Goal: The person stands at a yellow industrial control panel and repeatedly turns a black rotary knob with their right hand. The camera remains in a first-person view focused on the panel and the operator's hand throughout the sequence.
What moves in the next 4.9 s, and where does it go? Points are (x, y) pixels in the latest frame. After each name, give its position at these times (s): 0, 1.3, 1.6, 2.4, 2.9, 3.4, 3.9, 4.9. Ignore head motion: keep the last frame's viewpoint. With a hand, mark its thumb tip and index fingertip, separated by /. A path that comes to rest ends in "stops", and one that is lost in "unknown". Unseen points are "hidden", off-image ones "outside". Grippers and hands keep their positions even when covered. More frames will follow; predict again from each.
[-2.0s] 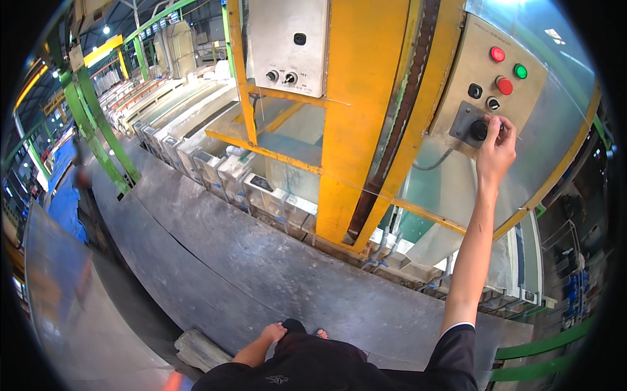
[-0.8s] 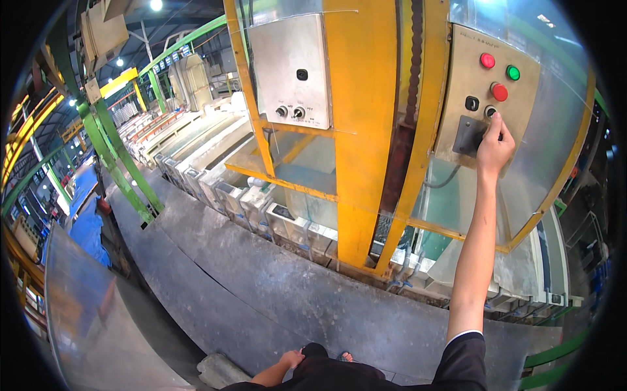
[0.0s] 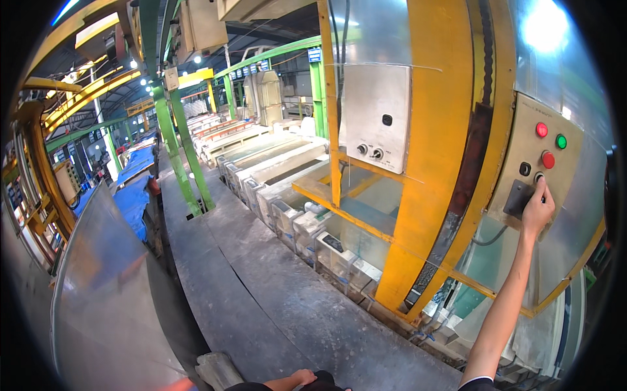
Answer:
black joystick control knob: (536, 201) (535, 200) (536, 200) (539, 199) (541, 199) (532, 216) (533, 215) (530, 205)
right hand: (543, 178)/(540, 177) (540, 179)/(533, 193) (540, 180)/(533, 193) (541, 178)/(534, 193) (539, 178)/(533, 195) (532, 196)/(531, 218) (530, 197)/(528, 218) (535, 198)/(530, 202)

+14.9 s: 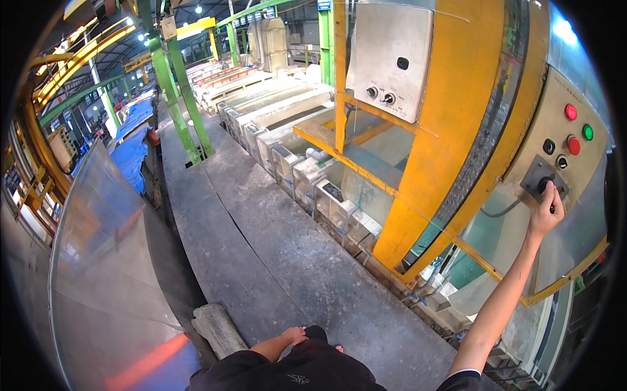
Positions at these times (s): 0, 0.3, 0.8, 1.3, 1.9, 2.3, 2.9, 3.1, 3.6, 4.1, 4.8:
right hand: (551, 183)/(545, 197) (550, 183)/(545, 198) (549, 186)/(546, 184) (551, 186)/(545, 187) (550, 187)/(545, 189) (549, 189)/(548, 183) (551, 192)/(551, 185) (552, 192)/(550, 186) (551, 192)/(549, 186) (550, 191)/(549, 185) (550, 185)/(544, 190)

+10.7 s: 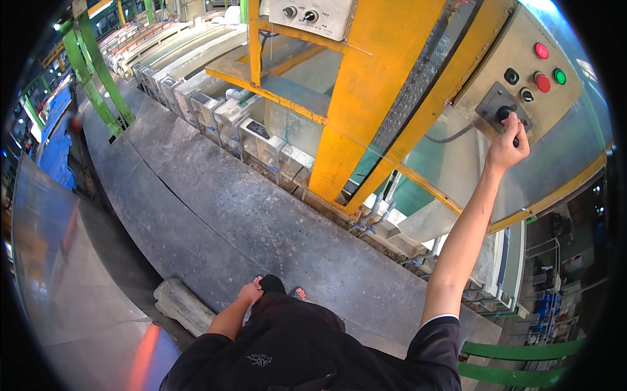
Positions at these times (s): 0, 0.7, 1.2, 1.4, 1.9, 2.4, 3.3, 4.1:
black joystick control knob: hidden (506, 117) (506, 117) (506, 117) (500, 116) (495, 114) (442, 71) (351, 25)
left hand: (262, 292)/(259, 288) (262, 292)/(259, 289) (261, 292)/(259, 288) (261, 292)/(259, 288) (261, 291)/(258, 288) (261, 296)/(258, 295) (235, 307)/(235, 305) (208, 312)/(209, 314)

